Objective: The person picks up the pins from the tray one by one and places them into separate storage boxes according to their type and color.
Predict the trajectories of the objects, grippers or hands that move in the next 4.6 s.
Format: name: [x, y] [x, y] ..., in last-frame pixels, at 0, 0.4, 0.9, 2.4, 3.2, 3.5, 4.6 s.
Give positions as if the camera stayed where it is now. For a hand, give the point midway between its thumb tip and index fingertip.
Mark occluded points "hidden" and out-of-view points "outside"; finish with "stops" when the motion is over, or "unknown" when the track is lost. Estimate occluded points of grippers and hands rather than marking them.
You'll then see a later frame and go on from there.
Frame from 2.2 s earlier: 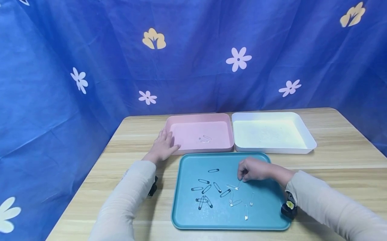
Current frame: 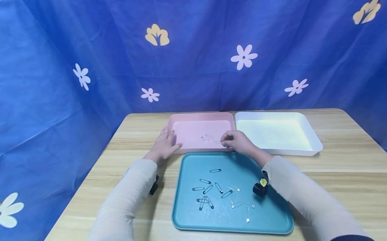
silver safety pin: [218, 143] [212, 136] [209, 132] stops
right hand: [211, 143] [206, 137] [203, 132] [204, 132] [209, 134] [212, 140] [224, 166]

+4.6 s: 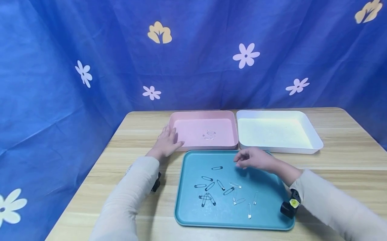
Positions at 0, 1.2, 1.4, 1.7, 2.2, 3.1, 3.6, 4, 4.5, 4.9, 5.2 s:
silver safety pin: [236, 185] [236, 185] [236, 185] [235, 186] [235, 182] [227, 157] [218, 143] [212, 136] [208, 131] [206, 130] [205, 130]
right hand: [226, 164] [229, 185] [229, 186] [230, 186] [231, 183] [218, 156] [211, 146] [206, 137] [202, 131] [199, 131] [198, 131]

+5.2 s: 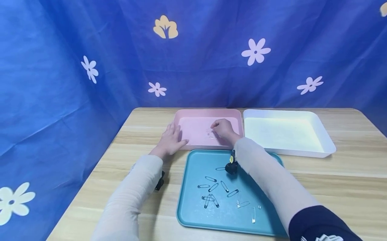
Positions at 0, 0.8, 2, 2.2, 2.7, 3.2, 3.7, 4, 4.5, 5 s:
right hand: [203, 129] [204, 128] [213, 133] [215, 137] [223, 151] [232, 165] [240, 183] [244, 192] [249, 202] [250, 203]

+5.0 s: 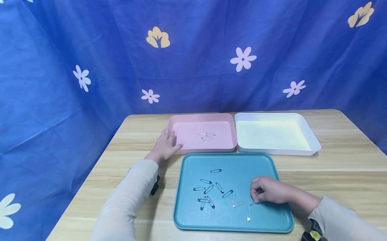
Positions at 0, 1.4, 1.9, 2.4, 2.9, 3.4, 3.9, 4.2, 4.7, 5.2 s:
silver safety pin: [253, 203] [231, 159] [219, 146] [210, 136] [203, 133] stops
right hand: [245, 202] [225, 160] [213, 147] [205, 136] [198, 133] [195, 134] [195, 135] [195, 133] [199, 132] [203, 138]

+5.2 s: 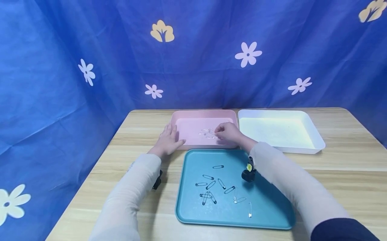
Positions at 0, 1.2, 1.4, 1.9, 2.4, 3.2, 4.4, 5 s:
silver safety pin: [240, 200] [240, 200] [240, 200] [240, 200] [240, 200] [240, 201] [222, 155] [215, 136]
right hand: [205, 134] [223, 163] [224, 170] [230, 187] [231, 198] [234, 199] [214, 156] [207, 138]

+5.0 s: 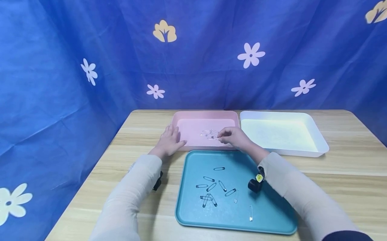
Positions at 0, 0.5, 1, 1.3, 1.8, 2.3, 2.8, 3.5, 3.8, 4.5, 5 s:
silver safety pin: [216, 137] [212, 127] stops
right hand: [208, 139] [206, 129] [206, 129] [205, 127] [207, 127] [208, 131] [213, 139] [225, 156] [230, 170] [238, 199] [240, 212]

